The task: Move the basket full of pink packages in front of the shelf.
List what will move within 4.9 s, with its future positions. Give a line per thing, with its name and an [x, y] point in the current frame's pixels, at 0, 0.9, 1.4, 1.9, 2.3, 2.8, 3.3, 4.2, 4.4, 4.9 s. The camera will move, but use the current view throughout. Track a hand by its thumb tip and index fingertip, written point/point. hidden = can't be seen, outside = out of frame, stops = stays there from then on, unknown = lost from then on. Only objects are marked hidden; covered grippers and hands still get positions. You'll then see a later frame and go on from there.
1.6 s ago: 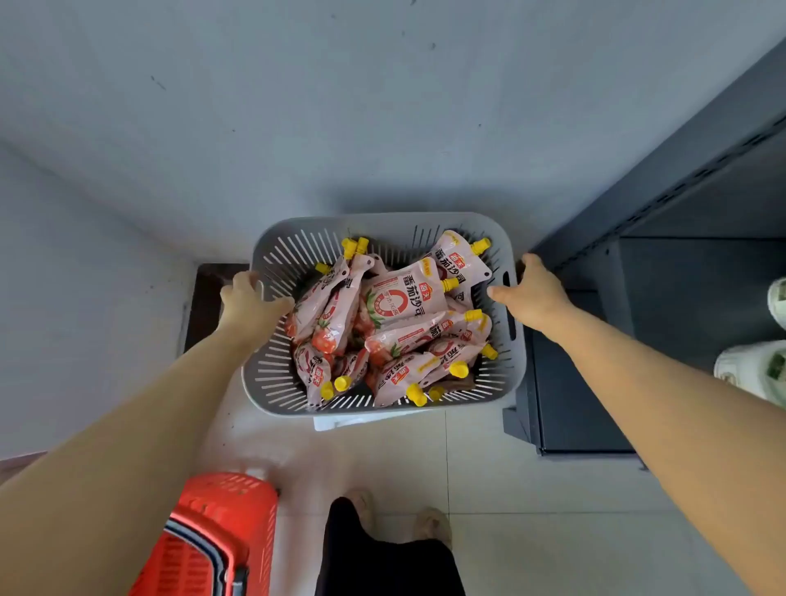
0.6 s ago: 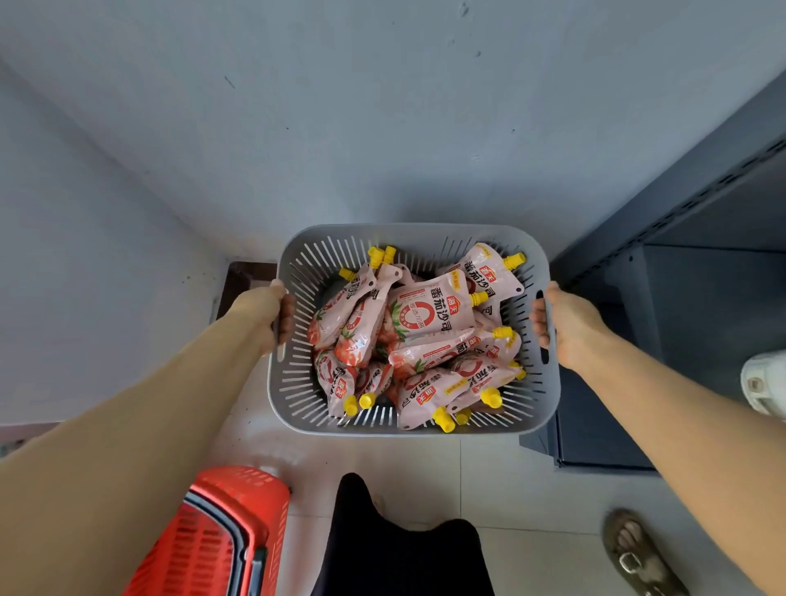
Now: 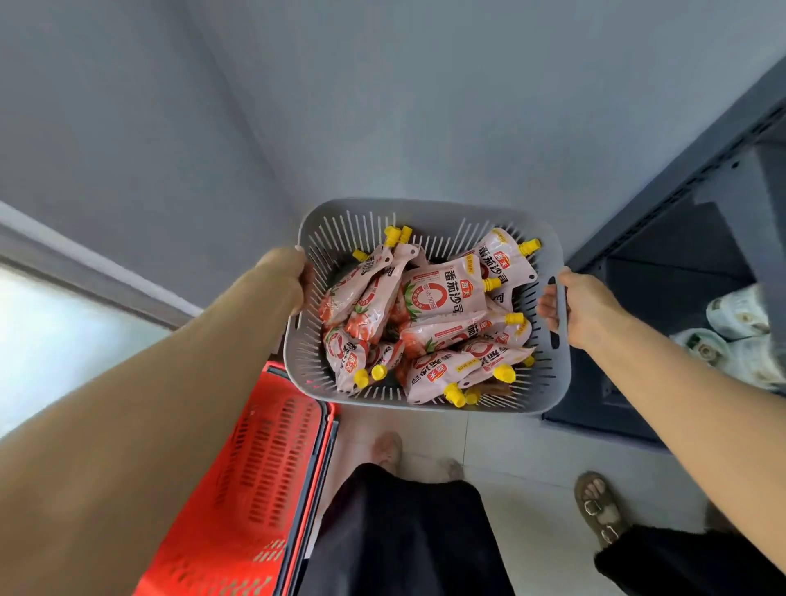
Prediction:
gray plastic basket: [427, 307] outside outside hidden hidden hidden hidden hidden hidden hidden
left hand: [302, 255]/[308, 267] [321, 477]/[305, 534] outside unknown
right hand: [560, 271]/[544, 289] outside unknown

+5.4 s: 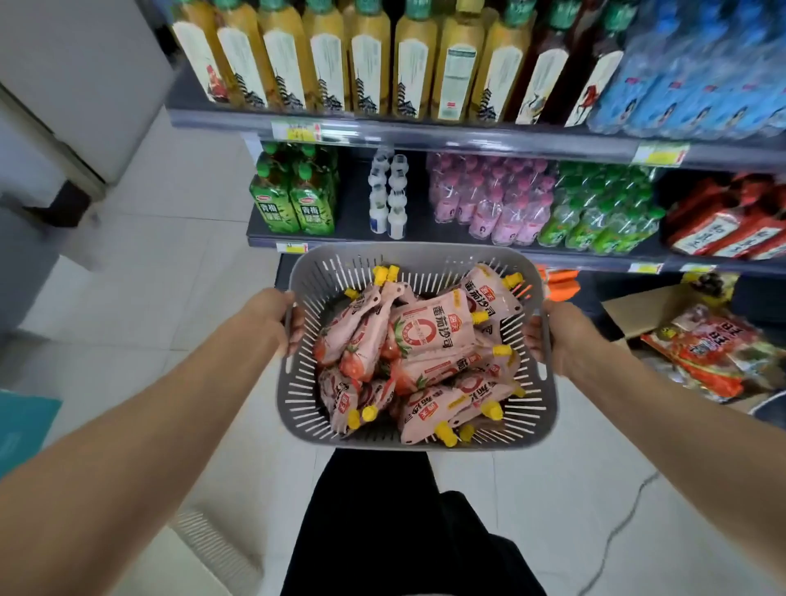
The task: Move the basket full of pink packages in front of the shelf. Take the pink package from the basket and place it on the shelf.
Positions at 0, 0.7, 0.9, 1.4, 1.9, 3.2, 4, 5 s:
gray plastic basket: [416, 345] [398, 272] [400, 272] stops
pink ketchup pouch: [344, 328] [344, 328] [344, 328] [344, 328] [344, 328] [354, 261] [366, 129] outside
pink ketchup pouch: [429, 327] [429, 327] [429, 327] [429, 327] [429, 327] [406, 249] [429, 155] outside
left hand: [295, 299]/[298, 309] [313, 228]/[316, 228] [318, 232]/[322, 231] [326, 234]/[331, 240] [358, 236]/[359, 238] [370, 242]/[369, 245] [358, 94]/[345, 87] outside
right hand: [539, 313]/[533, 318] [487, 237]/[476, 240] [484, 237]/[474, 241] [481, 238]/[476, 243] [438, 245]/[440, 251] [415, 252]/[425, 248] [440, 103]/[439, 100] outside

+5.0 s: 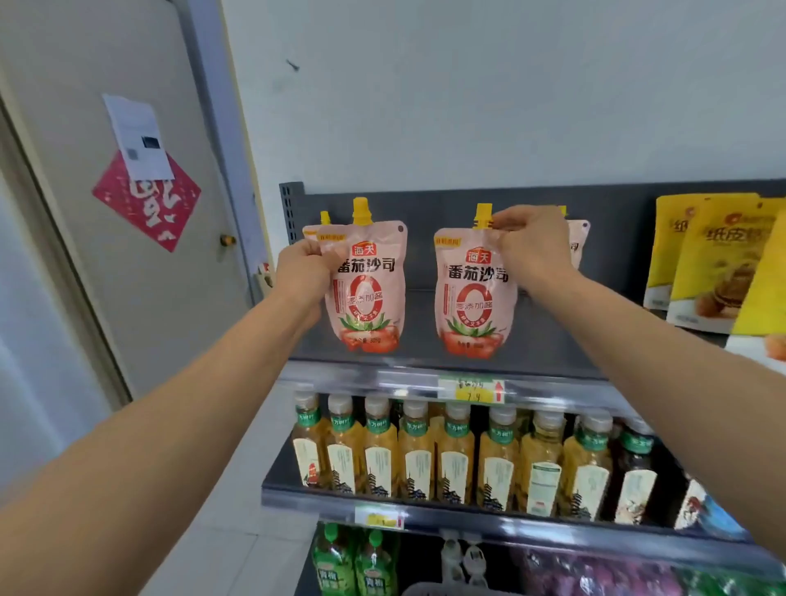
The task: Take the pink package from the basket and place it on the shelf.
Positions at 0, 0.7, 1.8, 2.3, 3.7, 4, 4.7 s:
pink ketchup pouch: [366, 288] [353, 283] [384, 266] [385, 264] hidden hidden hidden
pink ketchup pouch: [474, 292] [412, 281] [432, 261] [432, 259] hidden hidden hidden
left hand: [344, 246]/[341, 250] [341, 273]/[344, 261] [376, 273]/[374, 263] [377, 271]/[374, 261] outside outside outside
right hand: [487, 228]/[484, 216] [419, 263]/[437, 246] [434, 282]/[440, 268] [433, 276]/[445, 264] outside outside outside

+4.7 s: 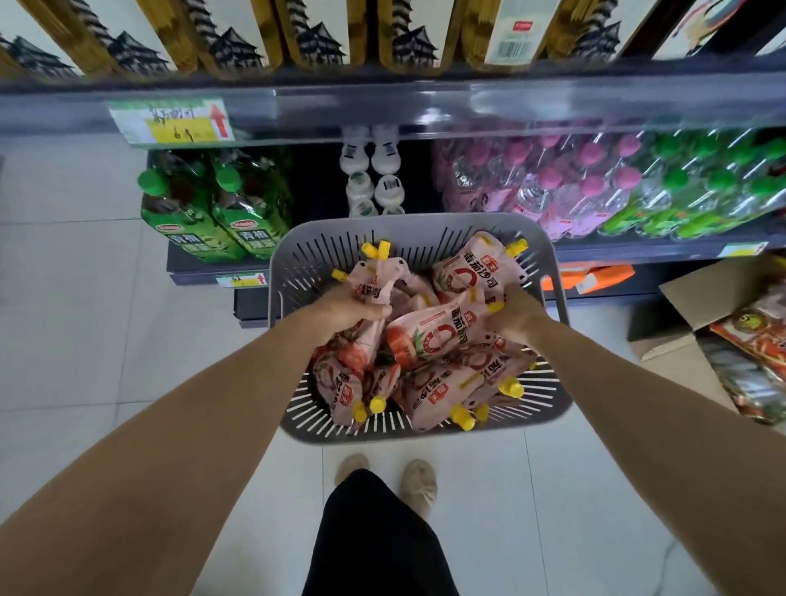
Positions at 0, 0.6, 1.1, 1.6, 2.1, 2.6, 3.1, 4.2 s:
pink ketchup pouch: [370, 313] [370, 314] [366, 307] [344, 283] hidden hidden hidden hidden
pink ketchup pouch: [436, 331] [437, 332] [422, 333] [430, 308] hidden hidden hidden hidden
left hand: [393, 313]/[380, 292] [378, 299]/[377, 299] [365, 298]/[365, 295] [344, 272]/[344, 264] outside unknown
right hand: [486, 327]/[499, 300] [474, 332]/[476, 298] [444, 326]/[450, 314] [430, 292]/[457, 277] outside unknown

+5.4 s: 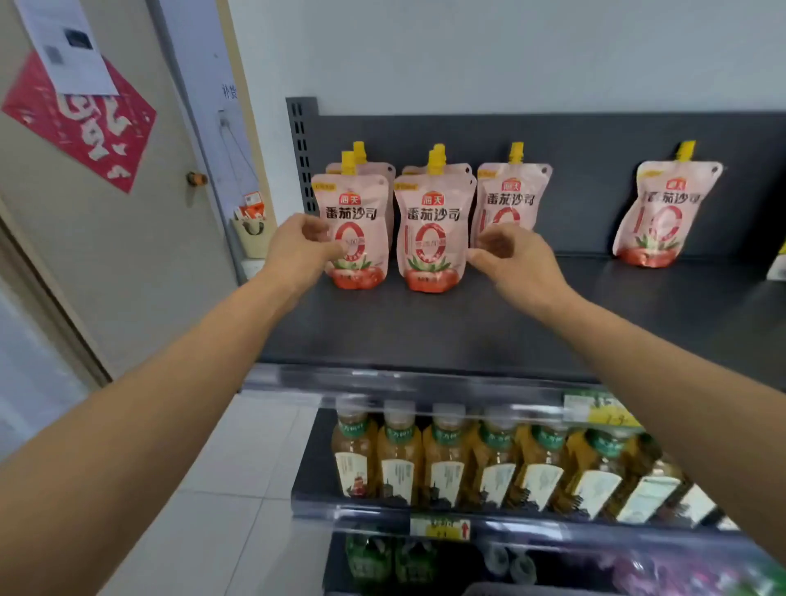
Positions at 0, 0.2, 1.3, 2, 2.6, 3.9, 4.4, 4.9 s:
pink ketchup pouch: outside outside outside outside outside [417, 279] [333, 254] [336, 260]
pink ketchup pouch: outside outside outside outside outside [644, 263] [451, 255] [437, 259]
left hand: [347, 245]/[329, 228] [461, 285]/[455, 263] outside outside outside [395, 237]/[410, 218] [316, 224]/[321, 210] [325, 267]/[332, 244]
right hand: [469, 248]/[477, 234] [530, 307]/[528, 299] outside outside outside [672, 189]/[667, 186] [469, 206]/[473, 206] [431, 273]/[436, 245]

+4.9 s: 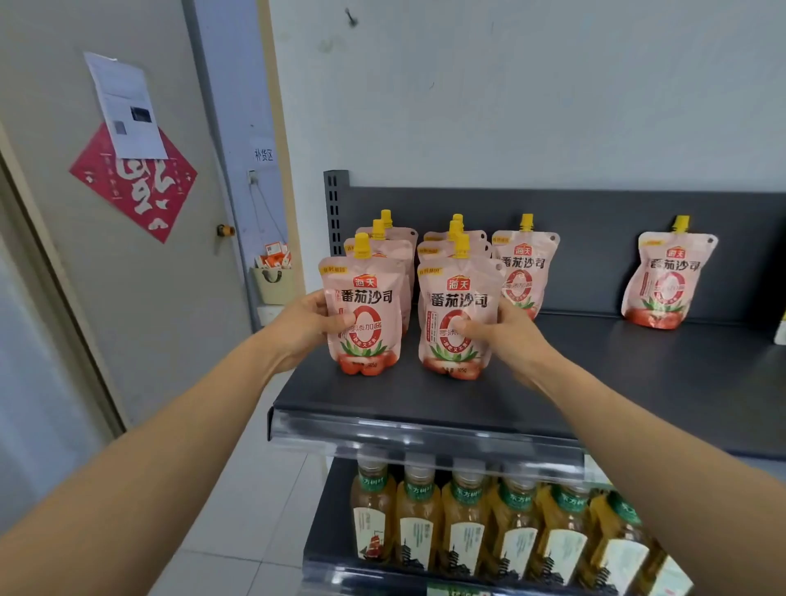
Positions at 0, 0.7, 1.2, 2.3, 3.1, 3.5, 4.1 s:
left hand: [355, 321]/[360, 300] [359, 344]/[363, 315] [354, 325]/[343, 305] outside outside outside outside
right hand: [452, 329]/[456, 303] [450, 344]/[452, 319] [518, 348]/[520, 336] outside outside outside outside

